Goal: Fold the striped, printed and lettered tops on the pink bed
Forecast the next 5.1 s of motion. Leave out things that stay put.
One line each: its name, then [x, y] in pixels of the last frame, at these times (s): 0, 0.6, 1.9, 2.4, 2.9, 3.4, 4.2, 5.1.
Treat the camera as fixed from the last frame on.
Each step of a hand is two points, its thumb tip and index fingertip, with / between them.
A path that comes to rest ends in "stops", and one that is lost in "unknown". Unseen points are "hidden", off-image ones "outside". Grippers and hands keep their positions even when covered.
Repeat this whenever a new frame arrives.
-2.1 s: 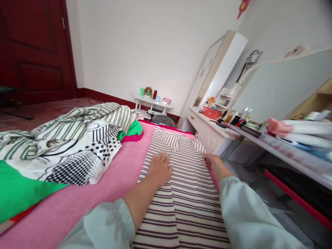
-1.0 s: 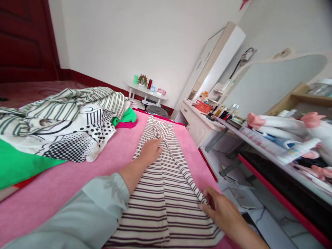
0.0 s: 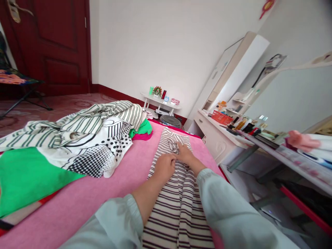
white T-shirt with dark brown stripes: [175, 181] [174, 184] [172, 196] [170, 189] [170, 183] [170, 180] [167, 180] [174, 191]
left hand: [173, 161]/[178, 160] [171, 159]/[174, 150] [175, 173]/[178, 170] [168, 159]/[168, 158] [179, 145]/[176, 138] [177, 134]/[175, 129] [168, 145]/[174, 144] [139, 214]/[157, 219]
right hand: [173, 154]/[177, 143] [179, 138]/[179, 137] outside [176, 176]/[177, 161] unknown

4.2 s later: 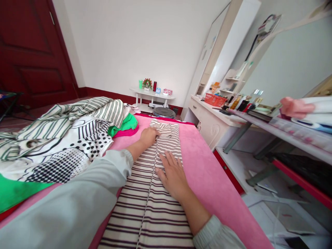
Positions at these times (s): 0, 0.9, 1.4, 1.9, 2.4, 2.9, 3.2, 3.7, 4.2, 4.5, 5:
white T-shirt with dark brown stripes: [156, 173] [151, 186] [146, 199] [134, 218] [158, 163] [159, 165] [157, 162] stops
left hand: [155, 137]/[161, 135] [108, 216]/[127, 219] [107, 245]/outside [93, 240]/[102, 233] [148, 147]/[147, 135] [155, 151]/[155, 139] [160, 162]/[160, 149] [159, 162]/[158, 148] [164, 165]/[158, 148] [162, 170]/[156, 152] [159, 194]/[154, 167]
right hand: [157, 168]/[160, 155] [185, 196]/[167, 186] outside unknown

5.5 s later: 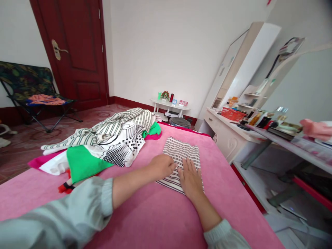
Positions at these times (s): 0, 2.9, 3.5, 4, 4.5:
white T-shirt with dark brown stripes: [179, 162] [180, 127] [183, 168] [189, 171] [188, 170]
left hand: [176, 167]/[174, 172] [176, 132]/[182, 127] [219, 218]/[223, 218] [197, 191]/[196, 174] unknown
right hand: [180, 169]/[184, 160] [183, 125]/[183, 124] [213, 160]/[214, 155] [204, 160]/[201, 157] [202, 158]/[201, 159]

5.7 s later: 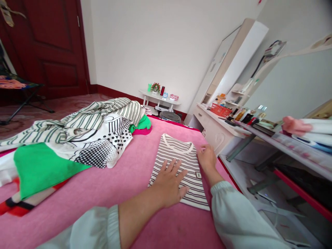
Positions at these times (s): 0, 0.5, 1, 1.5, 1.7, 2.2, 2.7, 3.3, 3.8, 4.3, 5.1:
white T-shirt with dark brown stripes: [178, 166] [178, 166] [178, 166] [178, 166] [178, 166] [179, 170] [181, 175] [180, 172] [180, 170] [184, 171] [186, 169]
left hand: [191, 189]/[188, 171] [191, 189]/[188, 171] [177, 171]/[173, 156] [170, 161]/[164, 150] [166, 158]/[163, 150] [162, 165]/[155, 158] [155, 204]/[149, 190] [159, 167]/[154, 167] [161, 166]/[157, 162] [169, 170]/[173, 161] [177, 169]/[180, 166]
right hand: [199, 150]/[201, 147] [186, 153]/[192, 148] [179, 169]/[182, 158] [180, 170]/[182, 159] [181, 170]/[182, 160] [200, 168]/[199, 169] [200, 203]/[207, 205] [199, 174]/[204, 182] [201, 170]/[204, 172] unknown

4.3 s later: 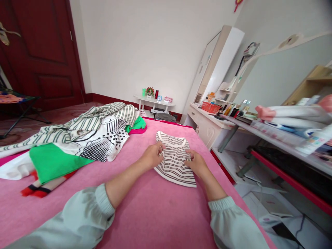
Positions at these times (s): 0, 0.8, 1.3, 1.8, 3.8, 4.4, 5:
white T-shirt with dark brown stripes: [174, 158] [176, 155] [194, 123] [188, 134] stops
left hand: [161, 159]/[165, 151] [168, 157]/[172, 155] [162, 154]/[163, 148] [162, 154]/[163, 148] [162, 154]/[162, 149] [157, 154]/[163, 150] [150, 146]/[153, 143]

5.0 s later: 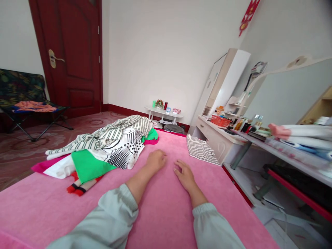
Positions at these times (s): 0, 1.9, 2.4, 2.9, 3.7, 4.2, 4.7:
cream top with green stripes: [106, 134] [165, 154] [182, 162] [177, 154] [194, 160] [196, 164] [182, 161]
left hand: [164, 158]/[166, 155] [211, 209]/[210, 206] [173, 183]/[175, 169] [146, 128]/[146, 126] [170, 155]/[171, 144] [175, 163]/[177, 151] [164, 135]/[166, 136]
right hand: [175, 168]/[174, 162] [206, 155]/[206, 152] [224, 159]/[228, 157] [219, 158]/[219, 156] unknown

